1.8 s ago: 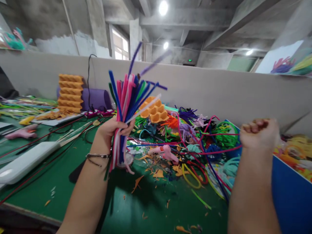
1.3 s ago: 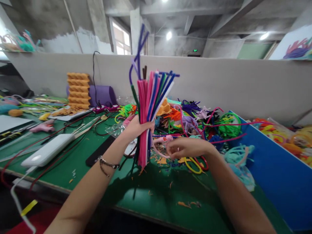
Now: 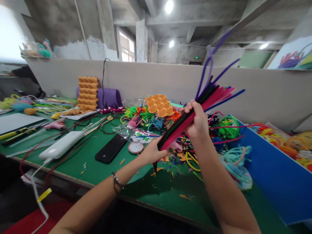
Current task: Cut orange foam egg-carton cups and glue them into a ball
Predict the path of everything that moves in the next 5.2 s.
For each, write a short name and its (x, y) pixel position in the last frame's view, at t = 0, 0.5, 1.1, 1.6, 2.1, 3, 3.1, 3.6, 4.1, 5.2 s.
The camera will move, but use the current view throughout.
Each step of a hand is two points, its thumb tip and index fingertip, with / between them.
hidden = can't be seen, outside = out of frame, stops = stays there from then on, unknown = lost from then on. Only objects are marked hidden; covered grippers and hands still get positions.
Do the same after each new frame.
bundle of multicolored pipe cleaners: (186, 120) (184, 143) (175, 156) (174, 152) (170, 151) (167, 165) (167, 163) (155, 135) (142, 135) (146, 133)
left hand: (168, 152)/(172, 143) (147, 164)/(158, 159) (139, 171)/(148, 166) (164, 165)/(171, 144) (161, 161)/(171, 151) (158, 171)/(174, 164) (160, 171)/(172, 162) (157, 150)/(156, 143) (145, 129)/(143, 134) (150, 127)/(147, 126)
right hand: (189, 99)/(192, 109) (215, 121)/(213, 125) (235, 133)/(226, 143) (215, 128)/(207, 140) (213, 117)/(208, 135) (200, 112)/(197, 132) (198, 114)/(196, 129) (176, 91)/(177, 105) (180, 90)/(176, 101) (182, 85)/(180, 89)

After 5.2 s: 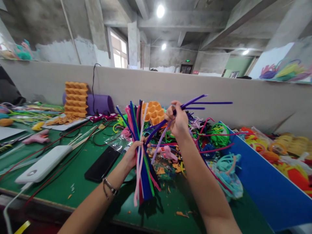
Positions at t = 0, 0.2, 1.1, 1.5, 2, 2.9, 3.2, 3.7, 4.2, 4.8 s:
bundle of multicolored pipe cleaners: (140, 151) (137, 149) (153, 152) (152, 157) (148, 156) (156, 152) (156, 153) (157, 158) (158, 153) (162, 144)
left hand: (144, 143)/(141, 141) (140, 140)/(138, 137) (161, 146)/(158, 148) (164, 147)/(162, 153) (158, 142)/(157, 145) (162, 140)/(160, 142) (163, 142)/(161, 142) (166, 145)/(166, 147) (165, 145)/(166, 146) (167, 152)/(166, 151)
right hand: (175, 100)/(174, 105) (209, 90)/(209, 90) (170, 109)/(171, 112) (176, 105)/(175, 111) (185, 105)/(183, 111) (158, 130)/(155, 133) (158, 129)/(155, 125) (167, 117)/(162, 115) unknown

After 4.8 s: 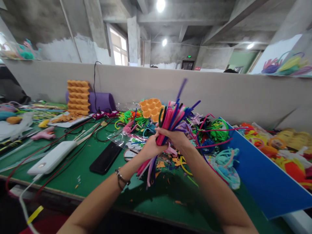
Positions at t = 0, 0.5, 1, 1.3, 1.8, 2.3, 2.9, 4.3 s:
bundle of multicolored pipe cleaners: (161, 138) (167, 144) (160, 144) (161, 142) (136, 137) (141, 141) (146, 141) (154, 144)
left hand: (166, 146)/(165, 145) (166, 152)/(166, 148) (164, 146)/(167, 136) (167, 143)/(165, 135) (154, 132)/(159, 124) (159, 141)/(154, 143) (169, 140)/(162, 140) (173, 139)/(161, 147)
right hand: (155, 132)/(157, 129) (178, 126)/(181, 143) (187, 126)/(186, 130) (204, 118)/(195, 138) (172, 152)/(172, 150) (179, 173)/(184, 177) (175, 129)/(175, 136) (206, 132)/(199, 108)

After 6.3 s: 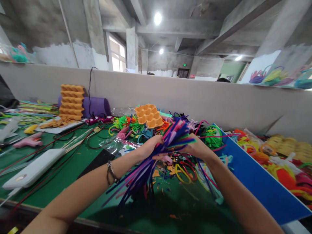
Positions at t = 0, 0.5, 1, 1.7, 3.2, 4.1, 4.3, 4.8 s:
bundle of multicolored pipe cleaners: (154, 156) (153, 161) (154, 162) (164, 160) (169, 166) (175, 131) (172, 132) (189, 128)
thin rubber band: hidden (162, 144) (163, 138) (172, 141) hidden (191, 118) (189, 123) (204, 114)
left hand: (163, 139)/(163, 145) (161, 128)/(162, 136) (161, 128)/(164, 146) (172, 127)/(174, 148) (179, 144)/(177, 159) (155, 149)/(156, 142) (153, 147)/(153, 138) (170, 145)/(168, 133)
right hand: (174, 147)/(169, 137) (160, 153)/(153, 155) (166, 129)/(172, 135) (181, 127)/(187, 128) (175, 143)/(172, 137) (194, 122)/(192, 125) (182, 134)/(184, 133) (175, 139)/(175, 132)

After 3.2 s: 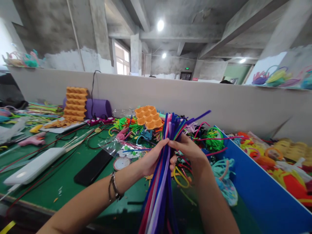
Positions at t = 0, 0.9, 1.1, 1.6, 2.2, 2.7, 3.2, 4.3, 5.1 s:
bundle of multicolored pipe cleaners: (163, 166) (174, 134) (170, 133) (183, 127) (183, 128) (223, 124) (178, 113) (179, 125) (179, 125)
cut orange foam egg-carton piece: (148, 117) (148, 117) (148, 117) (148, 117) (148, 117) (148, 117) (148, 117) (146, 117) (154, 124)
thin rubber band: hidden (188, 118) (187, 123) (201, 114) (202, 117) (265, 122) hidden hidden hidden
left hand: (174, 144)/(172, 160) (151, 149)/(153, 142) (150, 148)/(151, 138) (166, 145)/(165, 133) (161, 136)/(162, 136) (138, 130)/(140, 126) (133, 146)/(136, 145) (135, 157)/(139, 156) (106, 150)/(108, 152)
right hand: (170, 142)/(167, 137) (190, 122)/(190, 125) (179, 134)/(181, 134) (171, 139)/(172, 133) (170, 138)/(169, 132) (205, 121)/(208, 119) (179, 114)/(181, 112) (155, 120)/(157, 119) (184, 128)/(184, 125)

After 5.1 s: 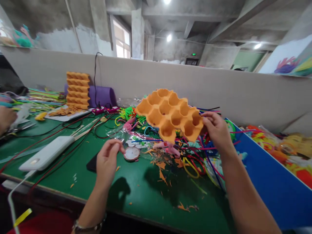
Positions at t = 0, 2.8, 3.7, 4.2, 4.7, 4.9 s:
cut orange foam egg-carton piece: (169, 115) (225, 228) (173, 171) (173, 172) (177, 146) (167, 144)
left hand: (119, 142)/(121, 144) (187, 194)/(192, 180) (153, 176)/(158, 150) (161, 150)/(164, 144) (174, 126)/(170, 124) (177, 130)/(173, 122)
right hand: (202, 120)/(201, 117) (234, 194)/(227, 184) (188, 150)/(187, 151) (191, 151)/(190, 152) (186, 124)/(185, 126) (178, 124)/(177, 123)

